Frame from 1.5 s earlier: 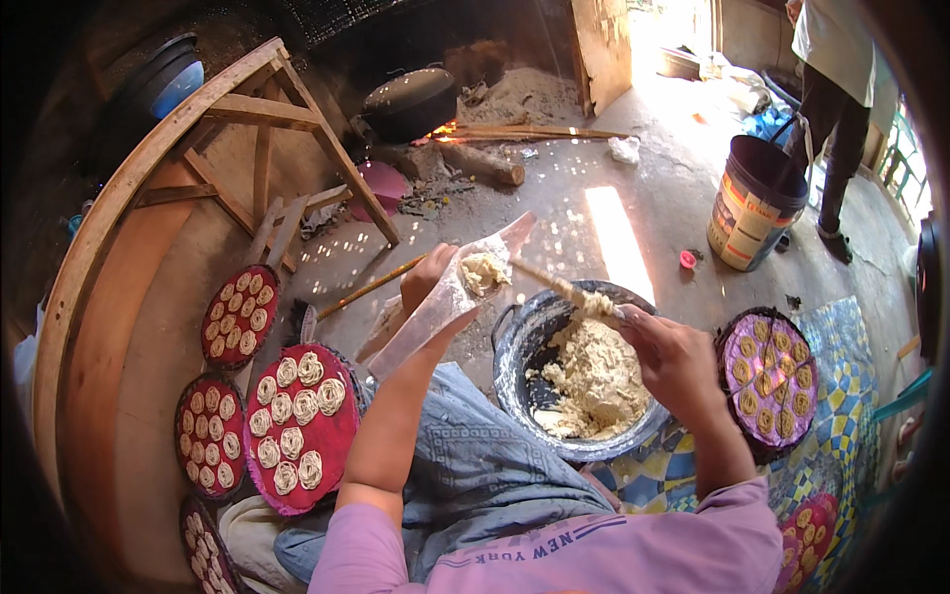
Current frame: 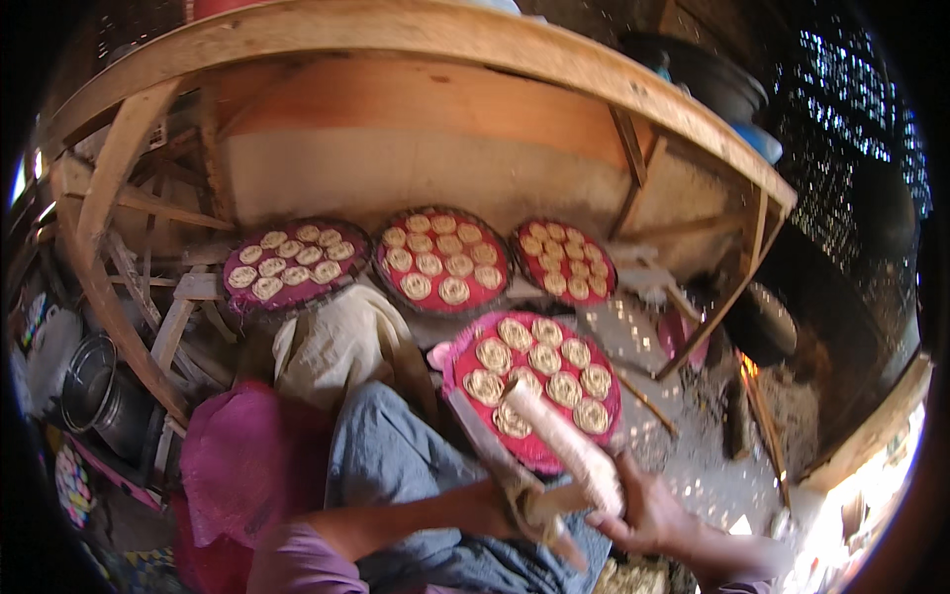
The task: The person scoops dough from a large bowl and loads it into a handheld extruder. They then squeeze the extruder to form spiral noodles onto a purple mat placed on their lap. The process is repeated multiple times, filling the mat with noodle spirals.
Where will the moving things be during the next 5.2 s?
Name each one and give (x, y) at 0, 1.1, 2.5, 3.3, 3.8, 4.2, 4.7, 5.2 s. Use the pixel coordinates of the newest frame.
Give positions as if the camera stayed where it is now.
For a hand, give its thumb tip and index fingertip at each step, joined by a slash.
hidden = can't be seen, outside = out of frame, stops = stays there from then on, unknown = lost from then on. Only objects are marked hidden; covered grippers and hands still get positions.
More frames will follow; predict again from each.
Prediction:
extruder base with brass tube: (531, 508) (598, 403) (498, 333) (400, 479) (384, 464) hidden hidden hidden
pale wooden extruder plunger: (576, 453) (623, 369) (559, 373) (455, 525) (446, 518) (406, 511) stops
left hand: (544, 530)/(556, 507) (525, 291)/(561, 292) (426, 222)/(464, 249) (345, 409)/(424, 503) (333, 392)/(395, 483) (429, 413)/(463, 421) (431, 420)/(441, 401) (424, 411)/(432, 389)
right hand: (583, 521)/(607, 449) (659, 381)/(634, 432) (629, 392)/(605, 400) (580, 415)/(561, 406) (615, 443)/(612, 440) (620, 405)/(616, 390) (621, 395)/(615, 392) (617, 391)/(610, 391)

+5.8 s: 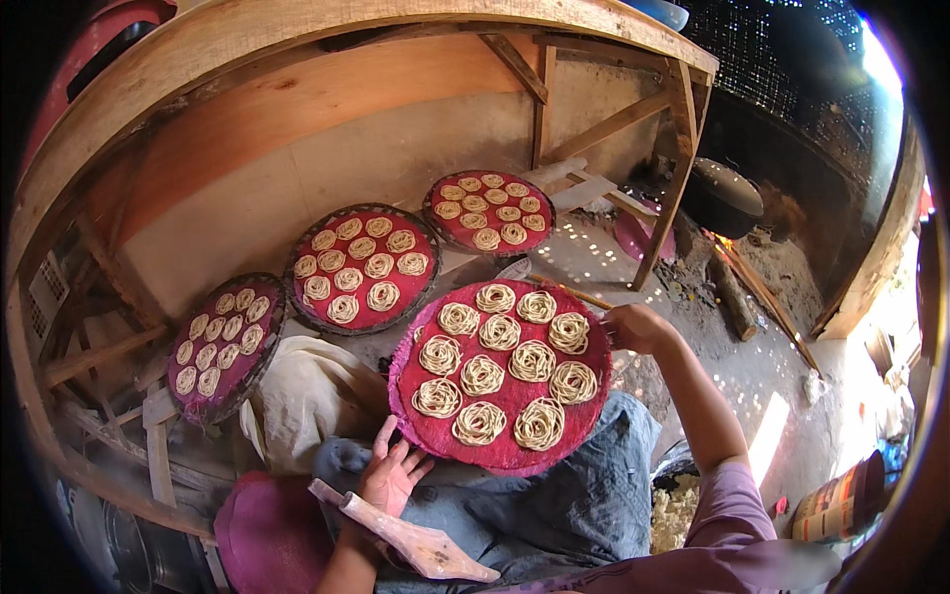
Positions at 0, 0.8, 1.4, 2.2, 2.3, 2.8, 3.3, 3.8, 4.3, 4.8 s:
extruder base with brass tube: hidden hidden hidden hidden (399, 549) (442, 542) (719, 345) (712, 327) (702, 315) (697, 317)
pale wooden extruder plunger: (423, 549) hidden hidden (448, 526) (453, 548) (465, 493) (748, 342) (732, 341) (722, 328) (720, 325)
red mat with noodle spirals: (502, 374) (530, 365) (598, 199) (587, 190) stops
round purple mesh mat: (272, 532) (272, 532) (272, 532) (272, 532) (272, 532) (272, 532) (272, 532) (270, 558) (218, 563) (211, 537)
left hand: (395, 452)/(393, 416) (325, 459)/(357, 424) (328, 435)/(373, 431) (310, 476)/(382, 510) (307, 506)/(396, 543) (227, 458)/(325, 424) (317, 586)/(285, 579) outside (181, 567)/(167, 562) (288, 558)/(276, 533)
right hand: (603, 313)/(591, 326) (650, 349)/(624, 343) (631, 230)/(626, 223) (614, 267)/(603, 276) (638, 286)/(619, 291) (604, 534)/(539, 533) (708, 414)/(667, 384) (709, 403)/(675, 364) (702, 399)/(664, 344) (703, 395)/(663, 343)

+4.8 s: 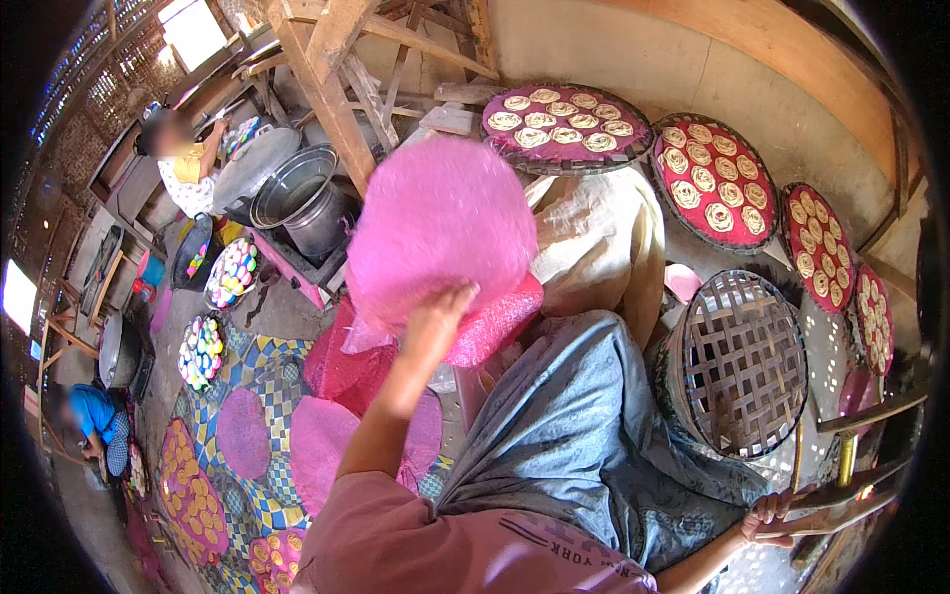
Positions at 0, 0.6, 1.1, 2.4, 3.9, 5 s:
extruder base with brass tube: (840, 493) (841, 481) (837, 484) (816, 422) (753, 268) (768, 272)
pale wooden extruder plunger: (837, 518) (839, 508) (836, 509) (842, 445) (771, 252) (788, 266)
round purple mesh mat: (442, 235) (447, 285) (457, 219) (740, 372) stops
left hand: (454, 309)/(470, 284) (489, 342)/(486, 314) (435, 231)/(441, 233) (814, 304)/(823, 284) (686, 130)/(710, 149) (742, 245)/(727, 259)
right hand: (780, 545)/(812, 481) (781, 541)/(810, 474) (783, 537)/(807, 473) (797, 509)/(778, 448) (803, 276)/(780, 324) (809, 303)/(781, 328)

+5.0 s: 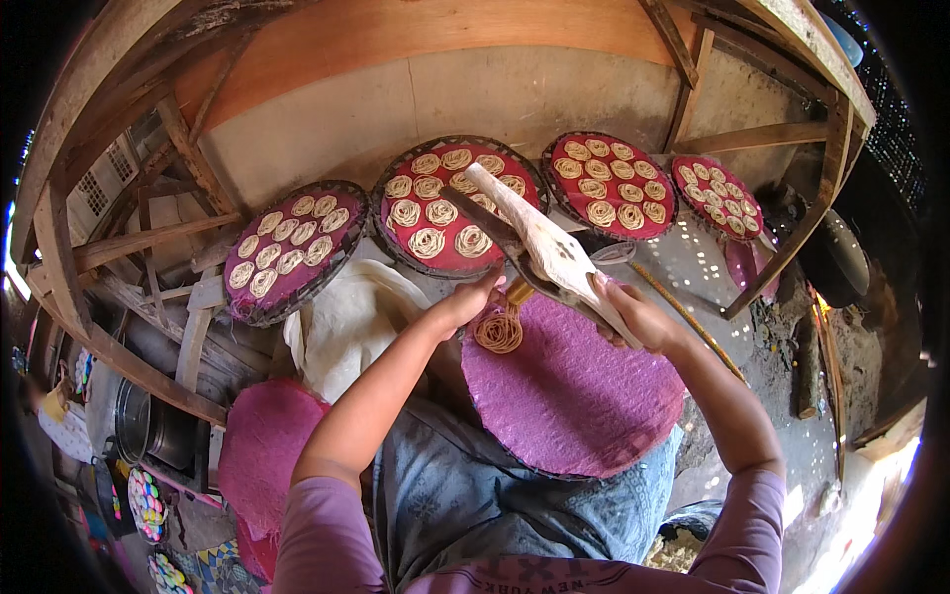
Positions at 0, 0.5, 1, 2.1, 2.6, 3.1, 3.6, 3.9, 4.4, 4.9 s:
extruder base with brass tube: (534, 275) (560, 269) (553, 267) (573, 266) (576, 257) (593, 253) (595, 260) (583, 257) (606, 261) (605, 255)
pale wooden extruder plunger: (555, 252) (583, 246) (563, 239) (585, 244) (591, 237) (610, 226) (601, 237) (592, 236) (619, 242) (620, 237)
left hand: (498, 261)/(502, 275) (484, 290)/(466, 260) (433, 173)/(463, 182) (519, 208)/(534, 222) (537, 248)/(538, 251) (469, 146)/(518, 151) (475, 177)/(503, 184) (468, 169)/(494, 182) (567, 210)/(574, 229) (579, 237)/(577, 247)
right hand: (601, 275)/(589, 313) (630, 275)/(608, 307) (606, 244)/(608, 296) (626, 259)/(621, 295) (630, 253)/(624, 283) (656, 244)/(646, 293) (640, 232)/(648, 276) (636, 240)/(649, 286) (655, 254)/(666, 300) (655, 252)/(655, 289)

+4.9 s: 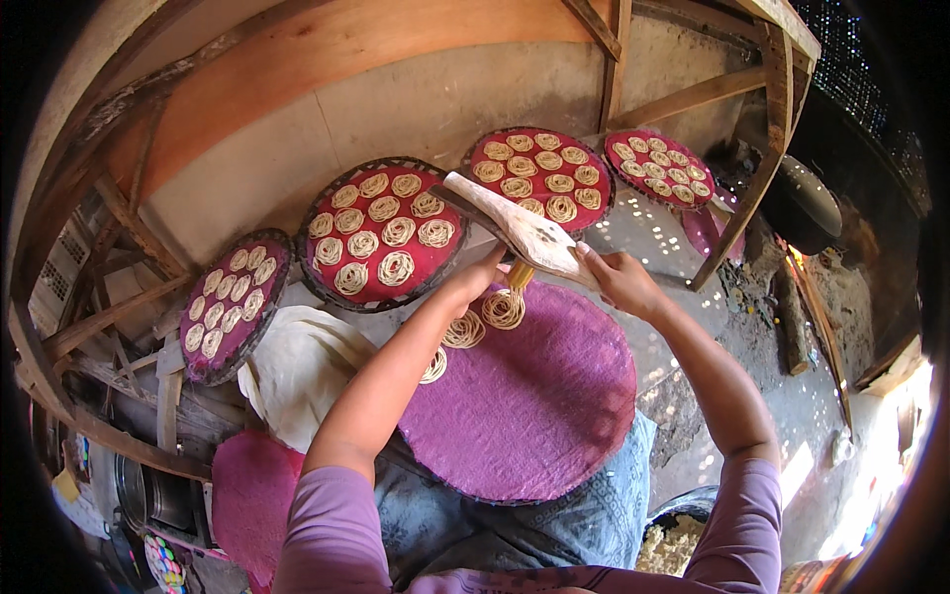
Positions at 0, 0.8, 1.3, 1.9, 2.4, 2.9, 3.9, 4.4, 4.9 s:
extruder base with brass tube: (527, 260) (407, 499) (681, 574) (708, 522) (725, 445) (756, 497) (747, 509) (784, 462) (686, 422)
pale wooden extruder plunger: (540, 238) (483, 520) (728, 590) (694, 523) (704, 507) (708, 488) (712, 450) (718, 446) (651, 543)
dough scooping stick: hidden hidden hidden hidden outside outside (745, 584) (703, 569) hidden
left hand: (500, 244)/(506, 254) (512, 554)/(538, 526) outside/(667, 589) (723, 527)/(725, 505) (729, 457)/(734, 440) (757, 513)/(777, 481) (751, 510)/(756, 502) (780, 478)/(792, 464) (692, 442)/(696, 425)
right hand: (579, 247)/(591, 284) (551, 530)/(560, 504) (695, 589)/(728, 562) (721, 569)/(708, 558) outside outside outside/(752, 593) outside/(694, 593) (696, 544)/(617, 557)

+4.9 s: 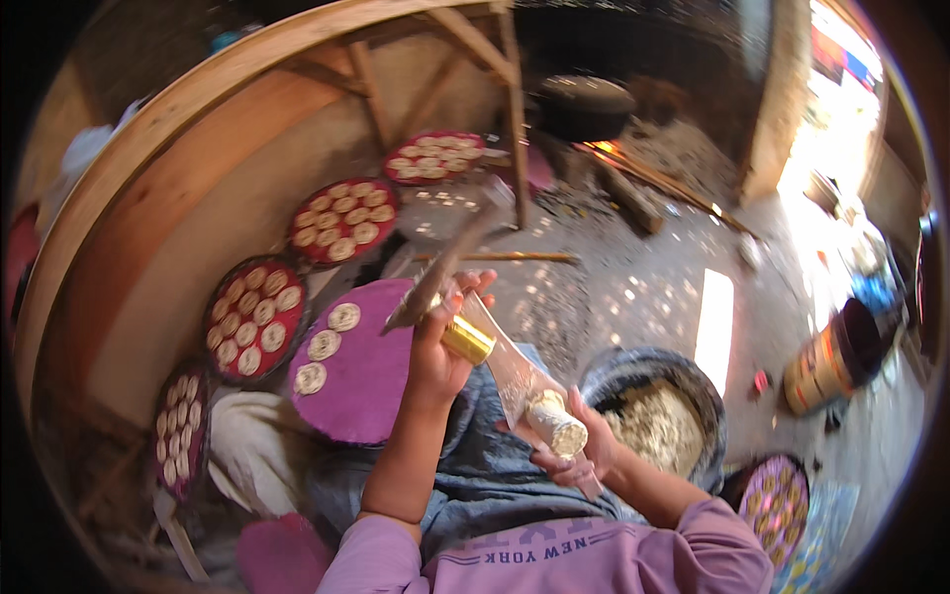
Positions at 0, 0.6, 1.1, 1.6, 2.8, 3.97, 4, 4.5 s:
extruder base with brass tube: (433, 293) (371, 439) (382, 442) (319, 380) (326, 360) (325, 342) (326, 340) (316, 332)
pale wooden extruder plunger: (534, 404) (347, 387) (383, 372) (303, 344) (320, 329) (313, 312) (313, 311) (307, 306)
left hand: (448, 301)/(448, 291) (418, 440)/(394, 404) (242, 438)/(267, 370) (217, 372)/(227, 352) (283, 350)/(312, 347) (217, 332)/(234, 312) (221, 334)/(236, 316) (213, 333)/(227, 319)
right hand: (579, 384)/(516, 431) (393, 426)/(363, 343) (411, 366)/(440, 435) (317, 327)/(357, 359) (352, 320)/(382, 347) (340, 291)/(365, 323) (336, 293)/(362, 324) (327, 291)/(361, 314)

